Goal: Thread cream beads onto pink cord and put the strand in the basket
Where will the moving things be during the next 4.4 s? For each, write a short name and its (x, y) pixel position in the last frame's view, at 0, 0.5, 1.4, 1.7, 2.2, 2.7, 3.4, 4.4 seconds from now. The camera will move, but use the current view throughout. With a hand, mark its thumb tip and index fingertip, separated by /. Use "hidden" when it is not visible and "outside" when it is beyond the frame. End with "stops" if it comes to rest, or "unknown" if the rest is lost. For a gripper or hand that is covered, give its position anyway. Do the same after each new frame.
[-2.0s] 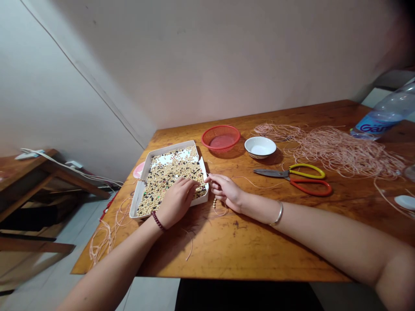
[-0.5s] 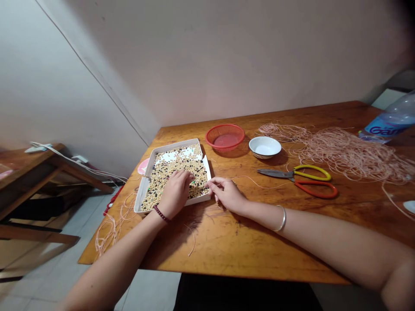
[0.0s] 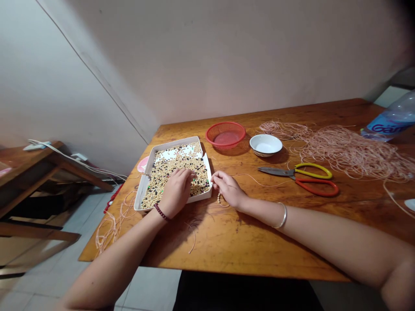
left hand: (193, 175)/(196, 181) (196, 178)/(199, 181) (196, 175)/(198, 181) (197, 176)/(199, 181) (203, 183)/(204, 184) (204, 185)/(206, 185) (202, 185)/(204, 184) (207, 188)/(206, 188)

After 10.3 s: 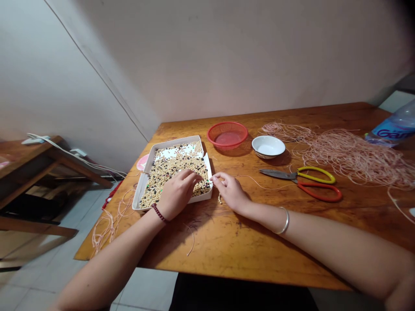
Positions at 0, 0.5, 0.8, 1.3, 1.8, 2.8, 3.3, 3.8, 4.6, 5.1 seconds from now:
left hand: (197, 180)/(201, 181) (198, 179)/(200, 179) (199, 177)/(194, 179) (195, 171)/(199, 170) (192, 169)/(191, 172) (191, 167)/(190, 172) (196, 171)/(192, 175) (201, 184)/(201, 185) (196, 181)/(196, 182) (195, 181)/(196, 182)
right hand: (213, 178)/(212, 183) (210, 183)/(209, 188) (211, 181)/(211, 187) (213, 178)/(212, 185) (215, 176)/(211, 184) (211, 180)/(212, 186) (215, 177)/(216, 182) (216, 176)/(217, 181) (220, 174)/(219, 180) (237, 168)/(236, 165)

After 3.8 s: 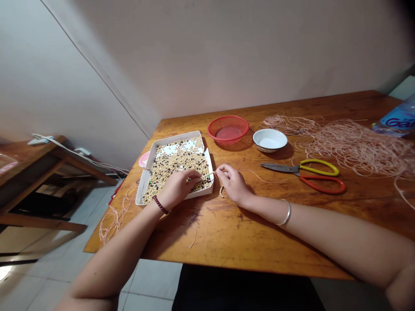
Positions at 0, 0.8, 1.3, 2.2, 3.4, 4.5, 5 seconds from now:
right hand: (216, 171)/(217, 176) (220, 168)/(219, 175) (237, 162)/(237, 160) (221, 166)/(216, 173) (222, 163)/(225, 176) stops

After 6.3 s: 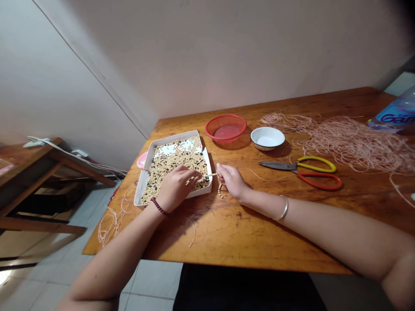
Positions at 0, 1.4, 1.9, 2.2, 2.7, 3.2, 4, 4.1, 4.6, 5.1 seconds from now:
left hand: (200, 178)/(200, 177) (197, 178)/(200, 178) (194, 177)/(196, 178) (195, 176)/(197, 177) (194, 175)/(197, 175) (192, 173)/(194, 174) (188, 173)/(196, 173) (187, 173)/(197, 172) (195, 174)/(195, 174) (193, 176)/(199, 175)
right hand: (217, 162)/(222, 176) (217, 162)/(223, 177) (217, 165)/(223, 178) (217, 164)/(221, 176) (217, 164)/(216, 174) (216, 169)/(215, 177) stops

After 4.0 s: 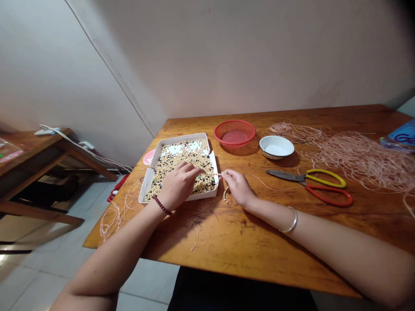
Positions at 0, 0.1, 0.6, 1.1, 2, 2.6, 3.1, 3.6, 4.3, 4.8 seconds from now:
pink cord strung with cream beads: (225, 192) (225, 192) (225, 192) (224, 192) (224, 194) (224, 197) (224, 193) (224, 191) (228, 186) (229, 184)
left hand: (196, 174)/(203, 174) (194, 174)/(204, 174) (202, 176)/(202, 176) (200, 177)/(206, 177) (204, 182)/(208, 183) (204, 182)/(210, 182) (206, 180)/(208, 180) (200, 174)/(202, 174) (184, 167)/(188, 162) (203, 177)/(205, 177)
right hand: (222, 172)/(220, 180) (221, 172)/(220, 180) (221, 172)/(220, 179) (222, 172)/(220, 180) (216, 179)/(218, 186) (215, 180)/(214, 185) (218, 178)/(219, 182) (219, 174)/(217, 180) (227, 174)/(223, 180) (219, 181)/(213, 175)

